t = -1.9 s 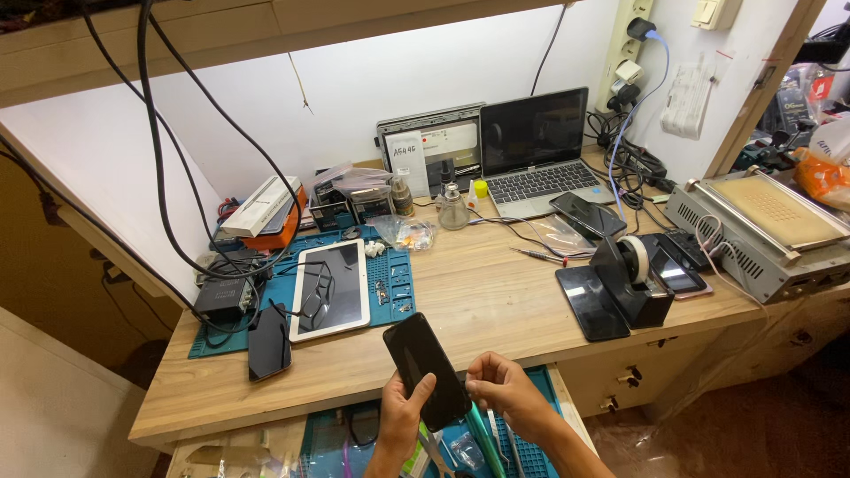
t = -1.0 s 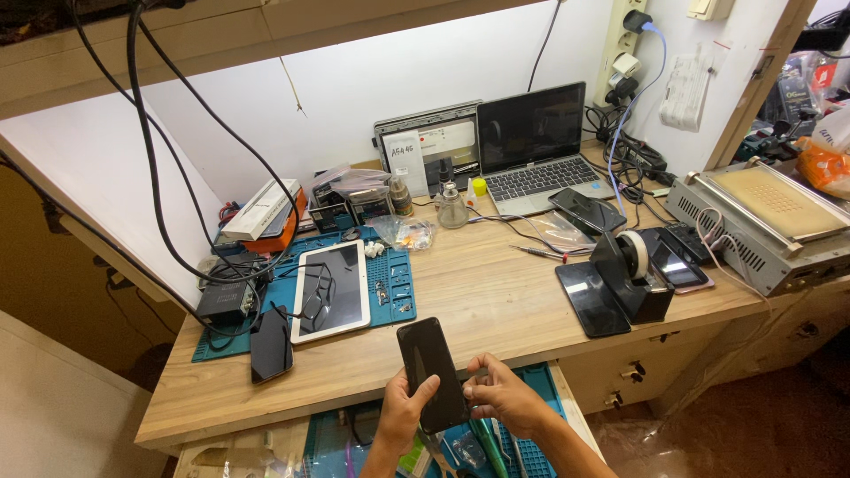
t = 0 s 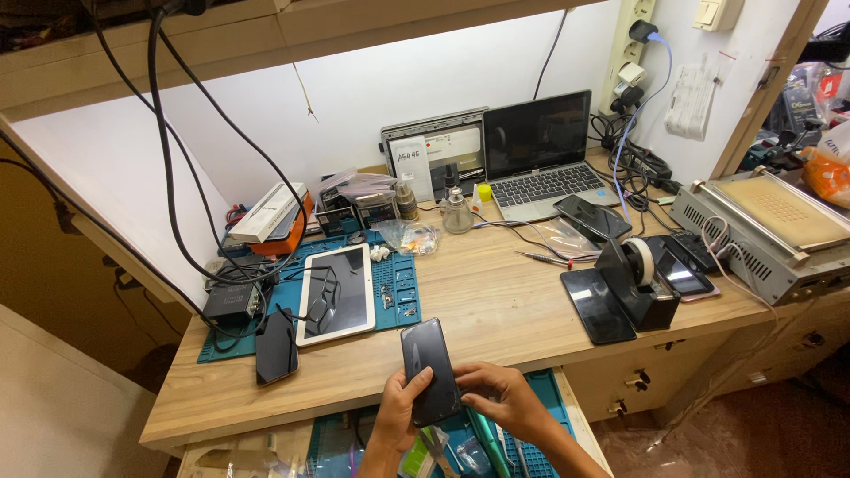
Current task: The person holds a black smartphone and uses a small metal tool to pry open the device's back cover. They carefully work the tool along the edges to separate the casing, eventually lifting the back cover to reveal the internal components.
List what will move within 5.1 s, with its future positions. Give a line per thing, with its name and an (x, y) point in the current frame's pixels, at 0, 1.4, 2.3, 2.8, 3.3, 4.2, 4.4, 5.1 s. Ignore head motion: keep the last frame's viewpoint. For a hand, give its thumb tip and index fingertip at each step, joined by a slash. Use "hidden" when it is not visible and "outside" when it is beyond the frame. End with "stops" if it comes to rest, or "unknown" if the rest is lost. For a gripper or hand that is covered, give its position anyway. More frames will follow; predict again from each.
black smartphone: (430, 372) (429, 374) (424, 373) (426, 376) (424, 372) (443, 387) (445, 390) (448, 393)
SIM card tray: hidden (460, 382) (496, 346) (504, 337) stops
left hand: (430, 368)/(434, 361) (431, 369)/(436, 364) (423, 367)/(426, 359) (427, 370)/(429, 364) (420, 369)/(432, 367) (442, 381)/(452, 380) (444, 385)/(454, 387) (447, 386)/(460, 382)
right hand: (462, 397)/(449, 384) (474, 402)/(474, 394) (503, 354)/(504, 347) (513, 347)/(514, 336) (474, 389)/(470, 382) (454, 409)/(453, 414) (457, 411)/(455, 423) (449, 415)/(460, 419)

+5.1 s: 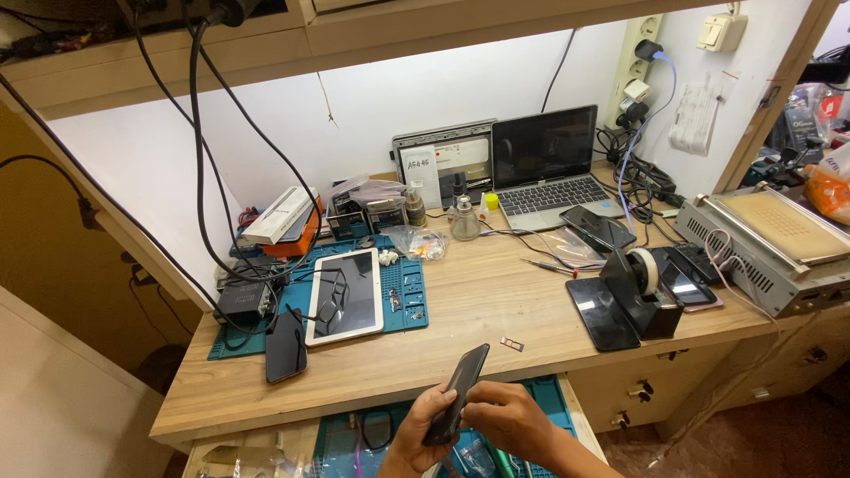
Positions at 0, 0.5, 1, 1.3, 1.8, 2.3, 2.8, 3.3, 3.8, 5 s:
black smartphone: (457, 394) (458, 396) (429, 372) (410, 370) (385, 370) (379, 365) (382, 361) (421, 378) (431, 381) (410, 382)
flat white pry card: hidden hidden hidden hidden outside outside outside (457, 383) (448, 393) (455, 400)
left hand: (456, 387)/(469, 384) (457, 389)/(467, 389) (429, 375)/(432, 361) (412, 370)/(411, 350) (374, 369)/(382, 350) (368, 363)/(378, 343) (372, 357)/(384, 340) (419, 372)/(430, 362) (437, 382)/(438, 398) (422, 379)/(405, 363)
right hand: (458, 414)/(469, 418) (458, 418)/(468, 413) (496, 383)/(493, 377) (514, 391)/(521, 409) (469, 451)/(459, 445) outside/(394, 454) (395, 468)/(393, 468) (468, 375)/(473, 372) (448, 409)/(436, 379) (452, 397)/(449, 400)

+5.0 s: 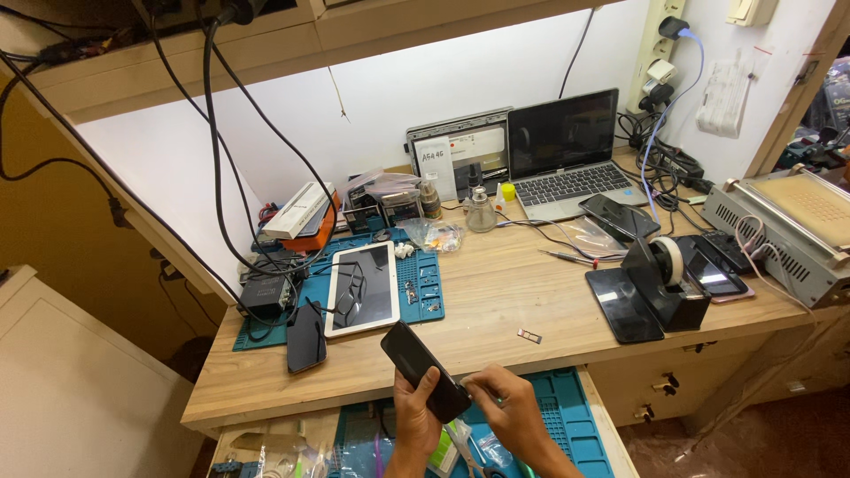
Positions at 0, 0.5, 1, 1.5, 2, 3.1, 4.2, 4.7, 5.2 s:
black smartphone: (425, 372) (424, 373) (422, 373) (420, 374) (420, 376) (425, 377) (440, 382) stops
left hand: (437, 369)/(420, 353) (442, 370)/(418, 351) (443, 371)/(419, 351) (444, 370)/(418, 353) (445, 374)/(419, 356) (449, 376)/(423, 357) (459, 380)/(441, 365) stops

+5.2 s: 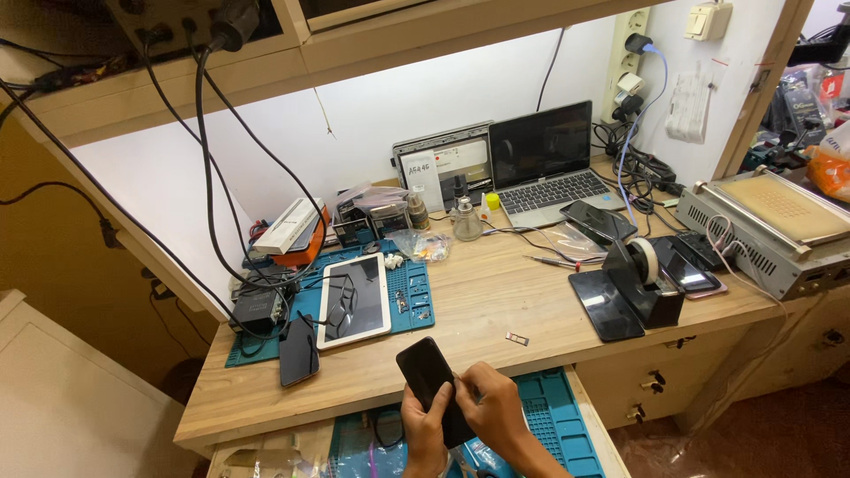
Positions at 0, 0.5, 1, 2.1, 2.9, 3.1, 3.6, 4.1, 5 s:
flat white pry card: hidden hidden hidden (474, 458) (474, 458) (474, 458) (474, 458) (474, 458) (460, 440)
left hand: (448, 384)/(436, 372) (449, 383)/(434, 374) (438, 380)/(426, 374) (422, 379)/(419, 371) (440, 385)/(431, 378) (444, 386)/(434, 376) (448, 389)/(436, 377) (428, 378)/(439, 384) (416, 380)/(430, 378)
right hand: (457, 381)/(463, 391) (463, 389)/(466, 397) (458, 392)/(461, 401) (452, 397)/(442, 395) (456, 395)/(454, 402) (456, 391)/(454, 400) (461, 391)/(450, 389) (468, 386)/(456, 381) (470, 444)/(478, 443)

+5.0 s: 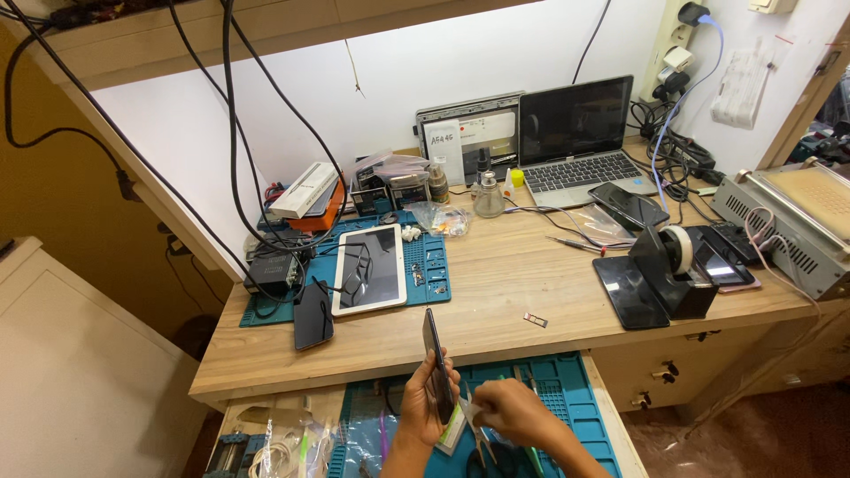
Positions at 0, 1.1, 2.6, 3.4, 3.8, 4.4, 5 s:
black smartphone: (438, 366) (391, 357) (405, 360) (409, 361) (407, 361) (440, 352) (448, 341)
flat white pry card: (470, 413) (485, 428) stops
small metal blade tool: hidden hidden hidden hidden (434, 274) (484, 336) (486, 352)
left hand: (431, 352)/(445, 351) (381, 350)/(394, 339) (400, 349)/(409, 345) (403, 348)/(413, 344) (401, 348)/(410, 346) (439, 338)/(442, 336) (453, 334)/(440, 324)
right hand: (481, 419)/(490, 418) (469, 364)/(464, 365) (436, 275)/(444, 283) (440, 289)/(445, 293) (434, 274)/(432, 269) (487, 344)/(482, 338) (492, 354)/(487, 357)

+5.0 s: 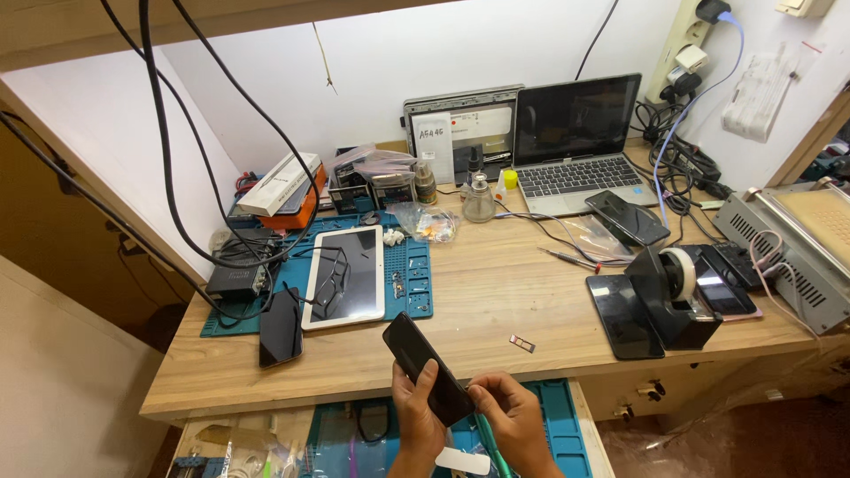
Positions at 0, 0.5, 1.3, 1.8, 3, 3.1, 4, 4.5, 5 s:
black smartphone: (428, 369) (428, 377) (423, 379) (420, 382) (425, 386) (424, 386) (426, 385) stops
left hand: (433, 363)/(419, 349) (439, 371)/(421, 360) (439, 374)/(420, 366) (435, 378)/(414, 368) (441, 381)/(424, 366) (441, 382)/(423, 368) (441, 378)/(424, 363) (445, 383)/(421, 367) (457, 386)/(431, 368)
right hand: (474, 389)/(469, 392) (473, 396)/(470, 402) (467, 411)/(472, 405) (465, 408)/(468, 407) (468, 413)/(468, 409) (467, 411)/(467, 409) (467, 406)/(469, 407) stops

